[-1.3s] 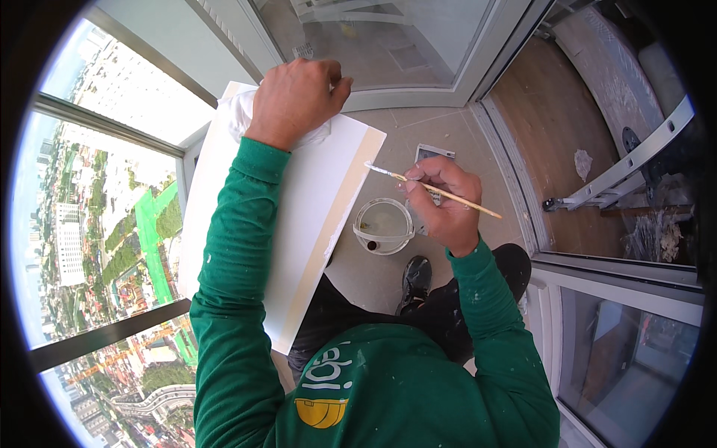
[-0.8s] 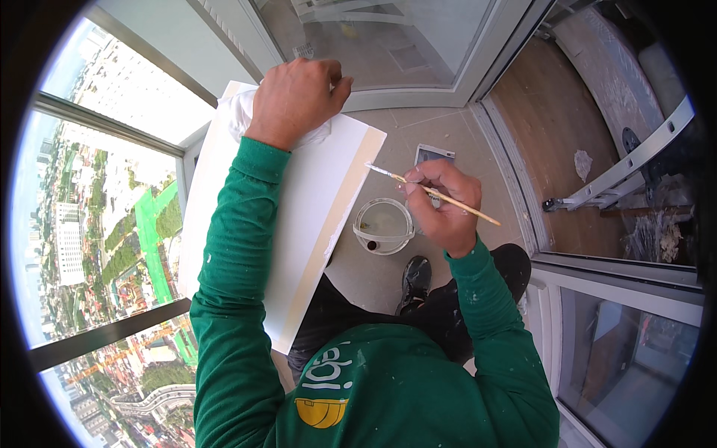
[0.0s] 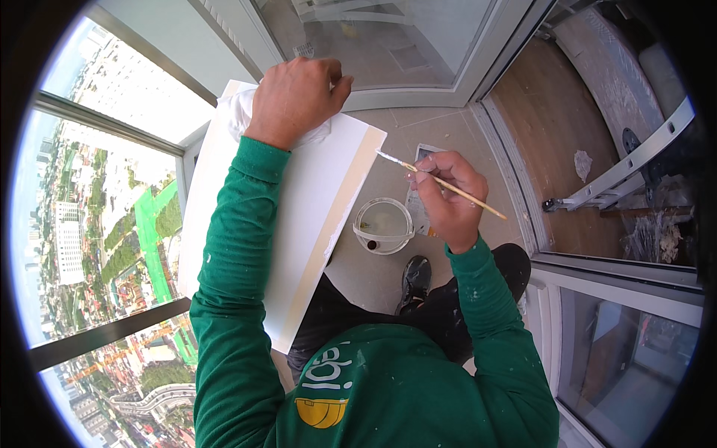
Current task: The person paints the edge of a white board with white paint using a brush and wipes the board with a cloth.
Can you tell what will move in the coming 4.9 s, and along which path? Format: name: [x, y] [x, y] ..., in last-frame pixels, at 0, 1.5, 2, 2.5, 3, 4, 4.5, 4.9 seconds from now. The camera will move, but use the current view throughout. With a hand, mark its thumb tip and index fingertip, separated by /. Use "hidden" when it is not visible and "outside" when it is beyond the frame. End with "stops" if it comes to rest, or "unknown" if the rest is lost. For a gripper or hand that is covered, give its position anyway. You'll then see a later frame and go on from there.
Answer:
thin wooden paintbrush: [441, 184] [438, 201] [430, 204] [439, 187] [435, 202] [439, 188] [438, 197] [443, 184]
right hand: [421, 172]/[422, 166] [412, 194]/[414, 188] [410, 190]/[413, 184] [417, 176]/[421, 171] [411, 193]/[414, 185] [419, 172]/[426, 164] [413, 185]/[416, 177] [419, 173]/[425, 164]

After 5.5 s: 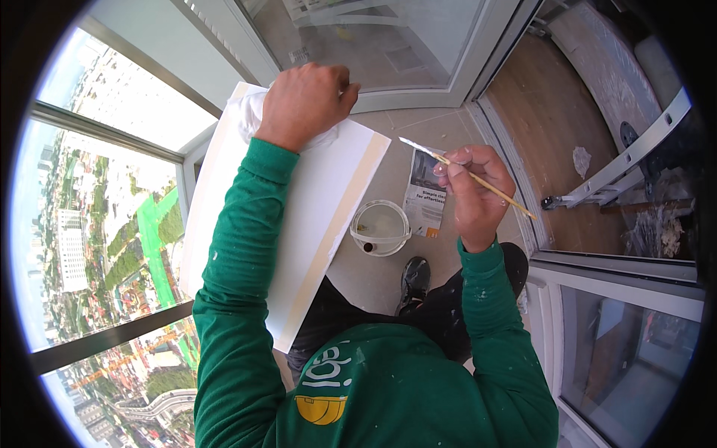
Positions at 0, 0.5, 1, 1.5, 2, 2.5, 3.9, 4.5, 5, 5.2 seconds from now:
white board with taped edges: [282, 209] [281, 208] [275, 212] [272, 213] [279, 205] [258, 219] [247, 234] [243, 241] [242, 247] [249, 239]
thin wooden paintbrush: [468, 175] [447, 174] [431, 185] [446, 164] [433, 131] [403, 125] [384, 144] [378, 146] [374, 147] [385, 151]
white cloth: [255, 116] [253, 117] [244, 117] [243, 122] [297, 108] [263, 116] [200, 154] [194, 163] [191, 171] [196, 154]
left hand: [351, 87]/[337, 90] [346, 86]/[332, 90] [342, 86]/[327, 91] [338, 90]/[323, 92] [373, 103]/[361, 102] [347, 113]/[329, 113] [253, 119]/[238, 123] [244, 126]/[231, 130] [239, 132]/[226, 136] [243, 121]/[231, 124]
right hand: [454, 164]/[455, 157] [427, 165]/[430, 160] [410, 172]/[413, 167] [435, 157]/[431, 150] [409, 144]/[410, 113] [408, 124]/[391, 111] [381, 129]/[371, 141] [376, 130]/[368, 142] [372, 133]/[364, 144] [377, 136]/[367, 144]

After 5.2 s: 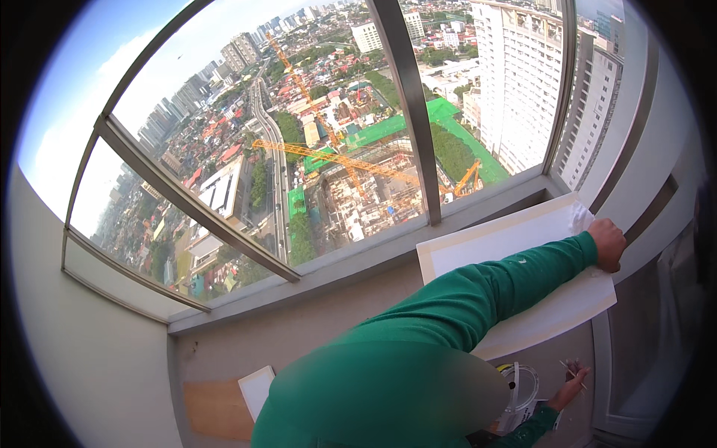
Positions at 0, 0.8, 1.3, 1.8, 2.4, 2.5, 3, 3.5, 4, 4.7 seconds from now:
white board with taped edges: [516, 277] [501, 278] [499, 279] [509, 305] [516, 319] [521, 325] [526, 317] [538, 319] [552, 336] [571, 363]
thin wooden paintbrush: [574, 375] [526, 404] [517, 390] [553, 373] [578, 369] [579, 370] [600, 341] [603, 328] [624, 362] [519, 379]
white cloth: [583, 220] [583, 237] [570, 223] [544, 204] [502, 191] [512, 214] [562, 339] [579, 364] [604, 338] [610, 324]
left hand: [611, 264]/[606, 250] [605, 235]/[592, 217] [593, 218]/[578, 203] [573, 191]/[549, 181] [568, 217]/[554, 206] [564, 265]/[556, 254] [517, 403]/[525, 394] [529, 420]/[539, 414] [575, 399]/[581, 398] [605, 381]/[598, 368]
right hand: [587, 367]/[578, 358] [543, 391]/[515, 373] [520, 377]/[498, 387] [533, 363]/[527, 365] [554, 363]/[553, 372] [555, 364]/[554, 373] [569, 350]/[574, 360] [573, 340]/[579, 351] [650, 341]/[621, 335] [518, 376]/[512, 378]

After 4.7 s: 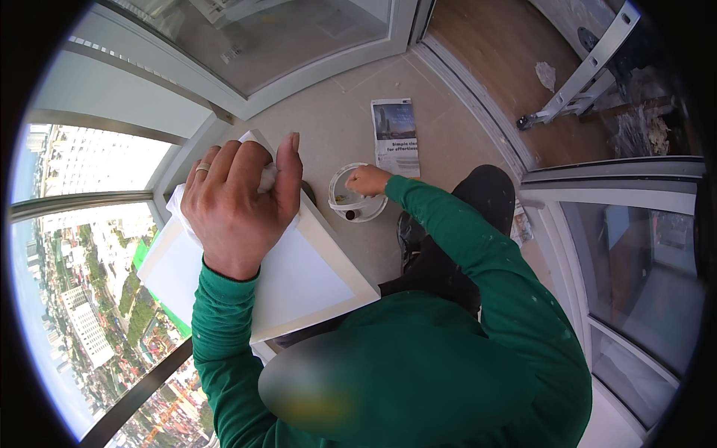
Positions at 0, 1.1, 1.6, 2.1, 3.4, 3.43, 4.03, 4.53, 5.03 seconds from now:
white board with taped edges: [255, 252] [251, 259] [230, 271] [248, 267] [251, 246] [253, 245] [251, 247] [249, 257] [250, 262]
thin wooden paintbrush: [351, 183] hidden hidden hidden [384, 169] [384, 170] [395, 163] [399, 165] [421, 162]
white cloth: [186, 207] [188, 223] [221, 180] [220, 168] [181, 209] [181, 207] [186, 203] [188, 205] [192, 200]
left hand: [287, 141]/[261, 177] [260, 149]/[251, 178] [287, 146]/[279, 157] [285, 128]/[281, 134] [254, 120]/[247, 148] [254, 119]/[247, 147] [257, 112]/[250, 139] [258, 112]/[250, 135] [262, 108]/[256, 134]
right hand: [347, 187]/[352, 189] [358, 194]/[357, 190] [354, 161]/[353, 155] [342, 145]/[342, 139] [384, 173]/[383, 170] [385, 173]/[384, 170] [394, 168]/[392, 166] [396, 169]/[395, 167] [418, 164]/[415, 160]

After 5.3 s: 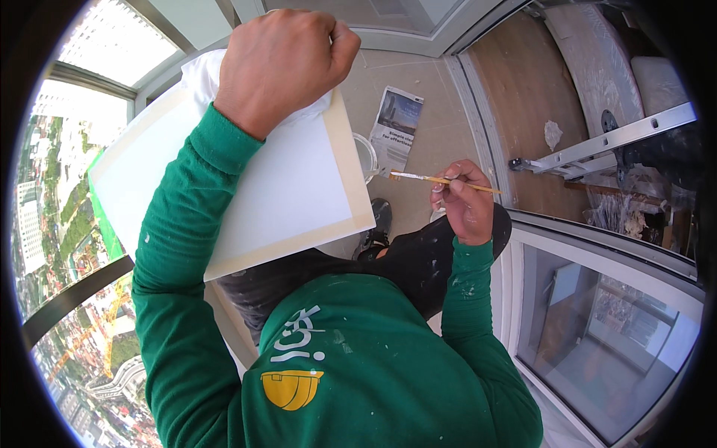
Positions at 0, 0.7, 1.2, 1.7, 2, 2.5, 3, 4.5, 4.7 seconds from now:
thin wooden paintbrush: [445, 181] [446, 237] [446, 233] [450, 237] [446, 230] [446, 236] [448, 243] [452, 246] [450, 232]
left hand: [342, 25]/[312, 47] [335, 25]/[308, 46] [332, 29]/[300, 57] stops
right hand: [453, 183]/[451, 175] [434, 237]/[437, 225] [431, 231]/[434, 222] [430, 234]/[433, 226] [430, 226]/[431, 219] [429, 233]/[429, 224] [430, 242]/[430, 233] [435, 244]/[434, 236] [431, 231]/[431, 222]

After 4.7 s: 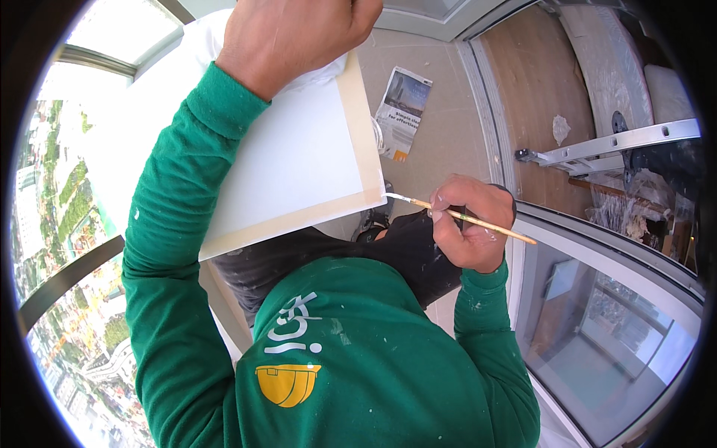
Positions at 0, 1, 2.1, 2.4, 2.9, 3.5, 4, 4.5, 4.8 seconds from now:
white board with taped edges: [233, 151] [244, 142] [223, 108] [232, 119] [228, 129] [214, 136] [213, 142] stops
thin wooden paintbrush: [462, 216] [398, 107] [342, 136] [377, 117] [398, 117] [466, 110] [448, 114] [449, 116] [449, 142]
white cloth: [207, 40] [281, 76] [248, 69] [253, 70] [257, 67] [169, 56] stops
left hand: outside/[314, 20] outside/[292, 8] outside/[231, 19] outside/[243, 16] outside/[259, 7] outside/[273, 8] stops
right hand: [441, 213]/[442, 204] [390, 114]/[391, 110] [351, 139]/[346, 137] [371, 119]/[370, 122] [394, 120]/[395, 121] [457, 111]/[452, 102] [419, 118]/[418, 107] [422, 122]/[420, 110] [421, 142]/[418, 133]

